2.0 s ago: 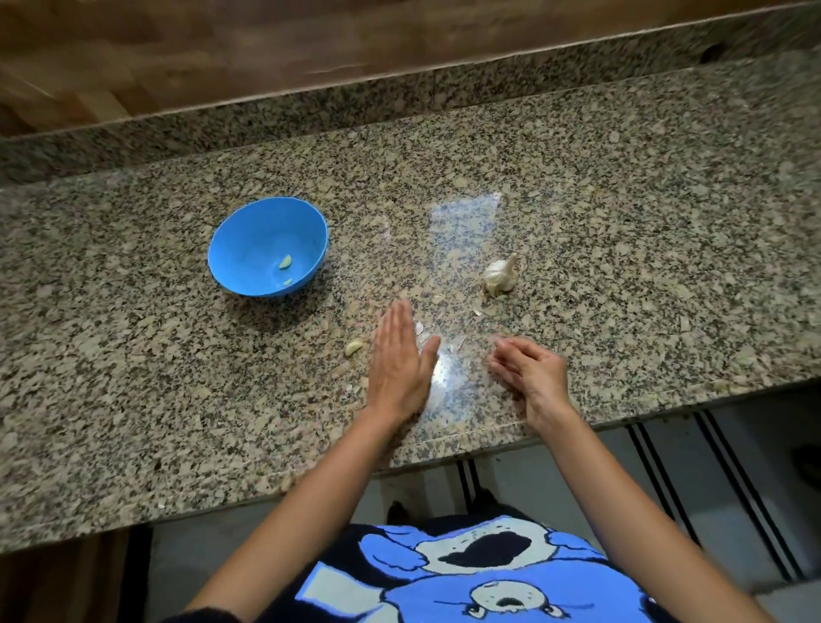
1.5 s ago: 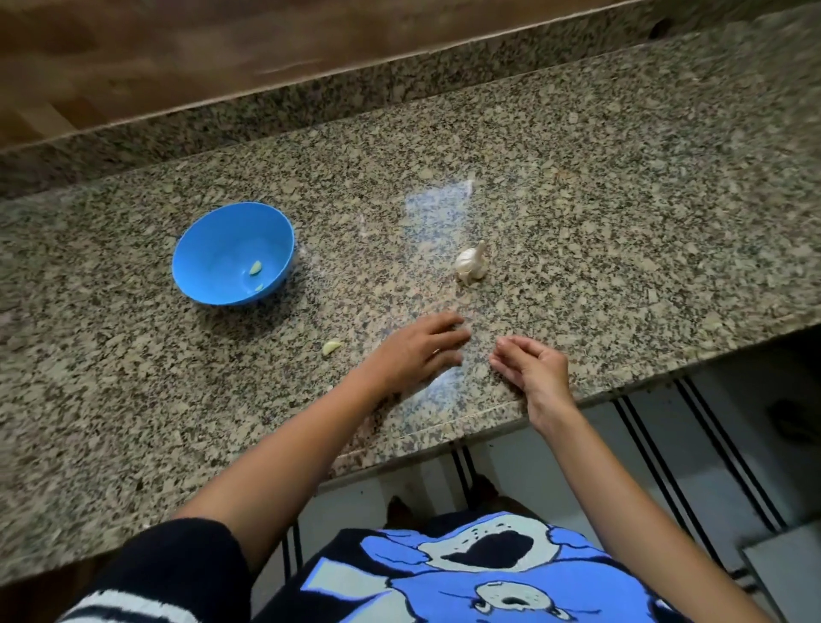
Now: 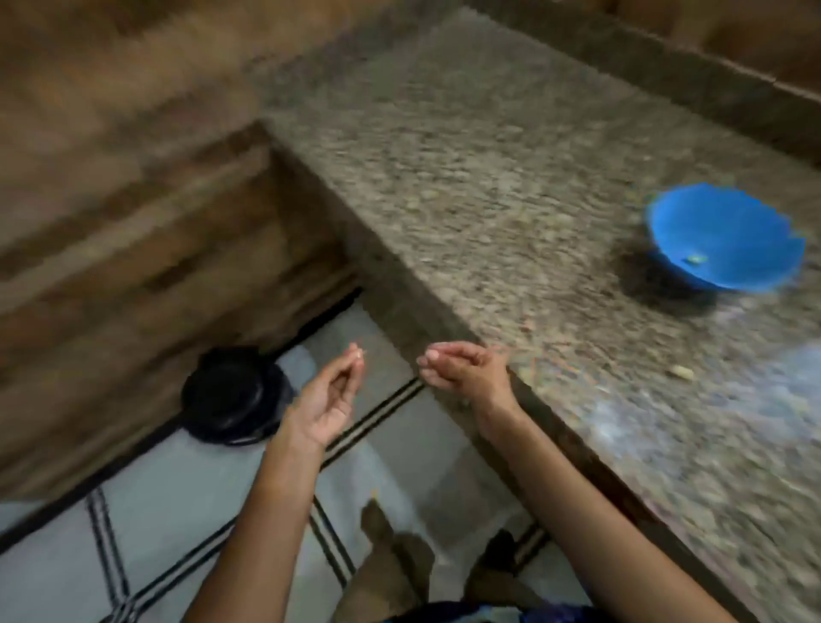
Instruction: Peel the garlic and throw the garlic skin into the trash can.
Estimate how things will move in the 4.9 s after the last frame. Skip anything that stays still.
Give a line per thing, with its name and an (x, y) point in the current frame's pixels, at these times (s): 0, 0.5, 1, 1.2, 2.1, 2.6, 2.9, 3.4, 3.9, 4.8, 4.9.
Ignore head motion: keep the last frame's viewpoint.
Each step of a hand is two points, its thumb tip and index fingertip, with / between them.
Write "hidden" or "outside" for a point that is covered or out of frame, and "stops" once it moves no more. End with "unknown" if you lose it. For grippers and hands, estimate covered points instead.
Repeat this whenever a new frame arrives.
bits of garlic skin: (359, 351) (53, 436) (36, 421) (90, 414) hidden hidden hidden hidden hidden hidden hidden
left hand: (356, 359)/(360, 349) (51, 441)/(51, 434) (29, 427)/(36, 419) (76, 419)/(85, 412) (185, 394)/(187, 390) (177, 378)/(187, 371) (386, 367)/(396, 366) (671, 384)/(692, 384) (752, 266)/(764, 255) (807, 429)/outside (804, 432)/(819, 425)
right hand: (428, 356)/(428, 353) (122, 427)/(120, 422) unknown

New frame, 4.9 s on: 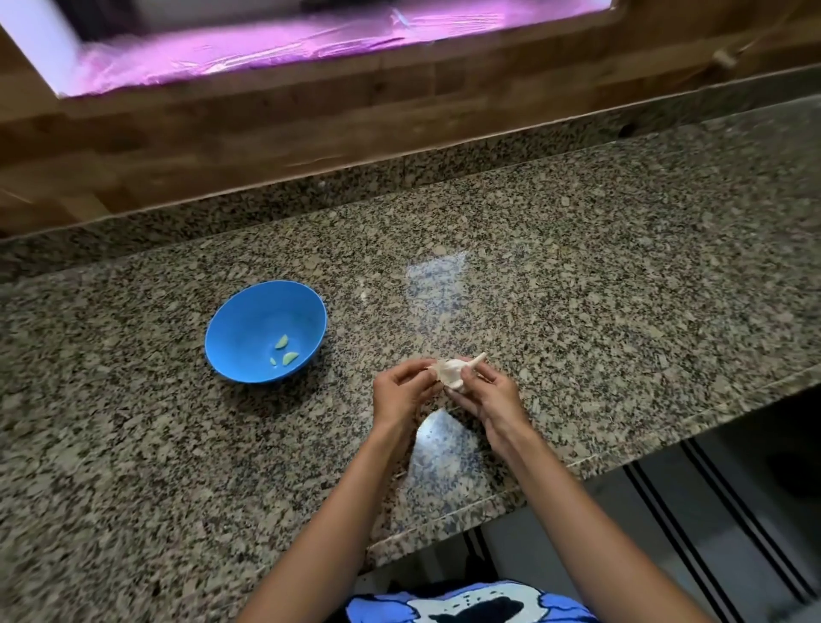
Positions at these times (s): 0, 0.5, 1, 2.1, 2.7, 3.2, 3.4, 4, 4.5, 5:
white garlic bulb: (452, 372) (458, 378) (491, 360) (503, 359) stops
small garlic clove: hidden hidden (404, 385) hidden hidden (398, 409) (394, 406) (401, 409) (403, 414) (403, 416)
left hand: (436, 377)/(436, 365) (447, 382)/(441, 369) (410, 383)/(402, 380) (381, 412)/(379, 415) (397, 420)/(395, 421) (388, 412)/(398, 411) (393, 397)/(398, 405) (398, 410)/(394, 406) (397, 417)/(398, 414) (388, 418)/(396, 404)
right hand: (459, 374)/(455, 363) (461, 378)/(458, 363) (487, 359)/(487, 339) (404, 439)/(418, 381) (405, 439)/(419, 382) (408, 422)/(399, 393) (399, 412)/(396, 396) (406, 410)/(398, 393) (407, 415)/(402, 416) (410, 415)/(401, 428)

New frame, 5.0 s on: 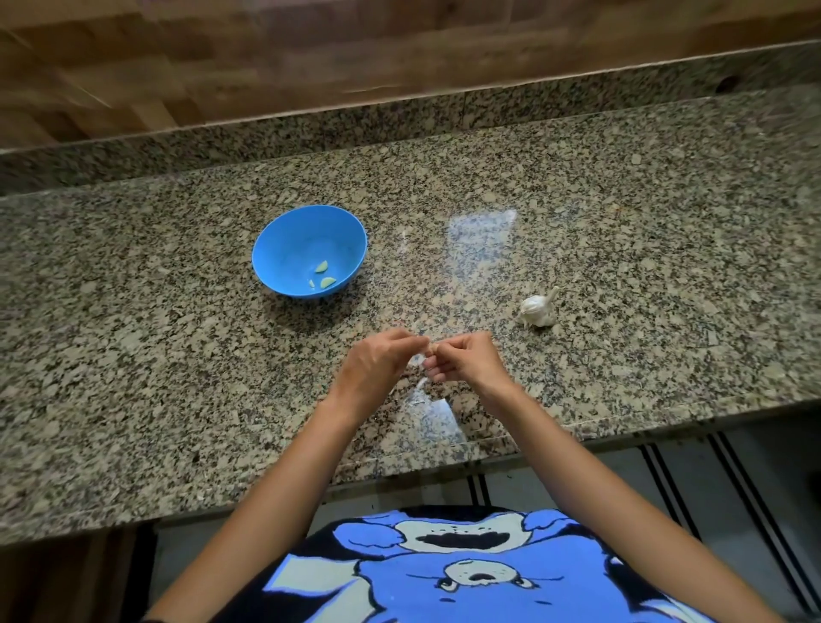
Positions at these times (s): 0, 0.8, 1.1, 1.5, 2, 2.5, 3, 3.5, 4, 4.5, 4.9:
small garlic clove: (428, 348) (386, 317) (406, 335) (418, 341) (417, 339) (421, 341) (422, 341) (421, 339) (370, 337) (358, 347) (358, 347)
bits of garlic skin: hidden (447, 339) hidden hidden hidden hidden hidden hidden (450, 343) (500, 356) (479, 366)
left hand: (414, 347)/(423, 336) (386, 325)/(390, 315) (405, 341)/(407, 330) (417, 345)/(415, 331) (419, 340)/(414, 326) (420, 341)/(418, 326) (419, 342)/(418, 326) (416, 345)/(417, 332) (374, 341)/(373, 327) (462, 361)/(464, 334) (377, 412)/(418, 396)
right hand: (435, 348)/(424, 358) (449, 339)/(441, 346) (434, 334)/(436, 352) (421, 342)/(422, 329) (420, 344)/(417, 336) (423, 341)/(418, 338) (430, 343)/(422, 349) (424, 343)/(419, 346) (451, 348)/(446, 352) (495, 363)/(492, 361) (476, 370)/(472, 371)

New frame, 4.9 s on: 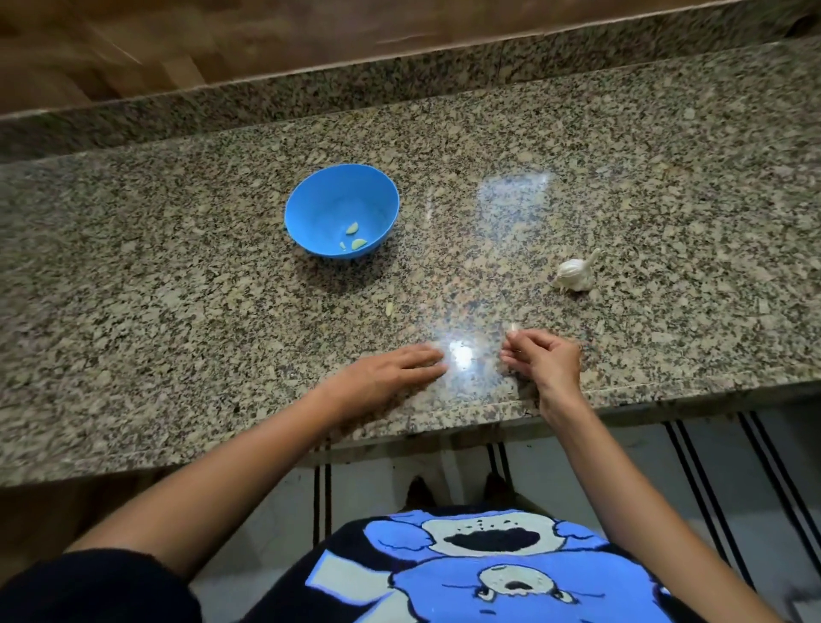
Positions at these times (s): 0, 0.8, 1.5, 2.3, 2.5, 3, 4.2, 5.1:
bits of garlic skin: (513, 329) (505, 349) (539, 356) (587, 361) (535, 355) (347, 401) outside hidden
left hand: (408, 373)/(449, 358) (490, 353)/(496, 340) (511, 337)/(530, 320) (439, 393)/(459, 384) (408, 390)/(422, 380) (338, 396)/(342, 375) outside outside
right hand: (509, 333)/(505, 334) (506, 338)/(495, 335) (543, 331)/(524, 326) (592, 334)/(573, 327) (538, 326)/(531, 331) (303, 372)/(322, 382) outside outside

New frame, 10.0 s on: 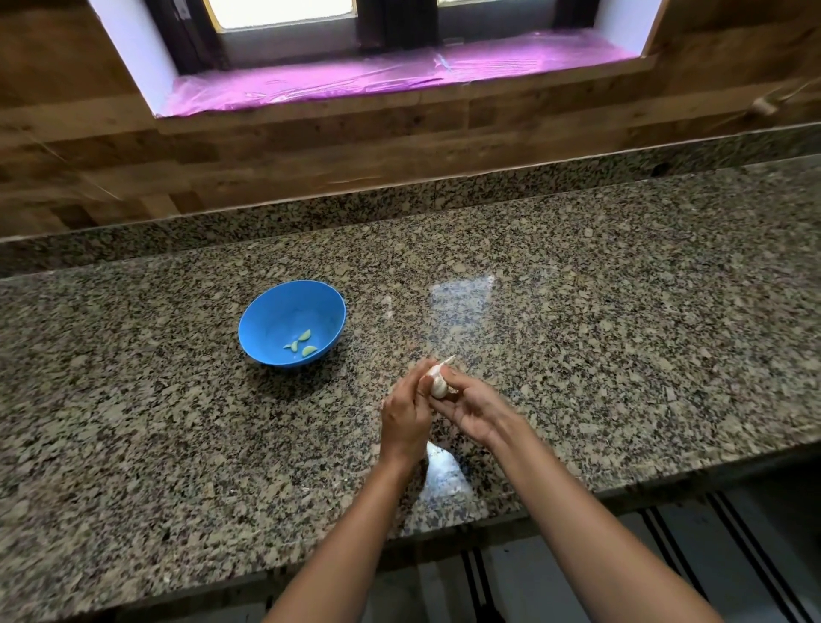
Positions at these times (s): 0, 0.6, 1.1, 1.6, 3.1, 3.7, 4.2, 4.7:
white garlic bulb: (439, 382) (446, 397) (509, 381) stops
unpeeled garlic clove: hidden hidden (392, 395) (385, 406) hidden (413, 409) (414, 409) (420, 413)
left hand: (431, 376)/(433, 356) (435, 382)/(430, 374) (389, 395)/(391, 388) (388, 413)/(389, 395) (397, 406)/(401, 412) (408, 412)/(412, 404) (407, 406)/(411, 402) (419, 412)/(420, 404)
right hand: (438, 374)/(427, 369) (439, 385)/(429, 383) (447, 400)/(445, 358) (418, 438)/(425, 389) (421, 419)/(422, 388) (423, 405)/(417, 408) (414, 409)/(409, 412) (413, 417)/(409, 418)

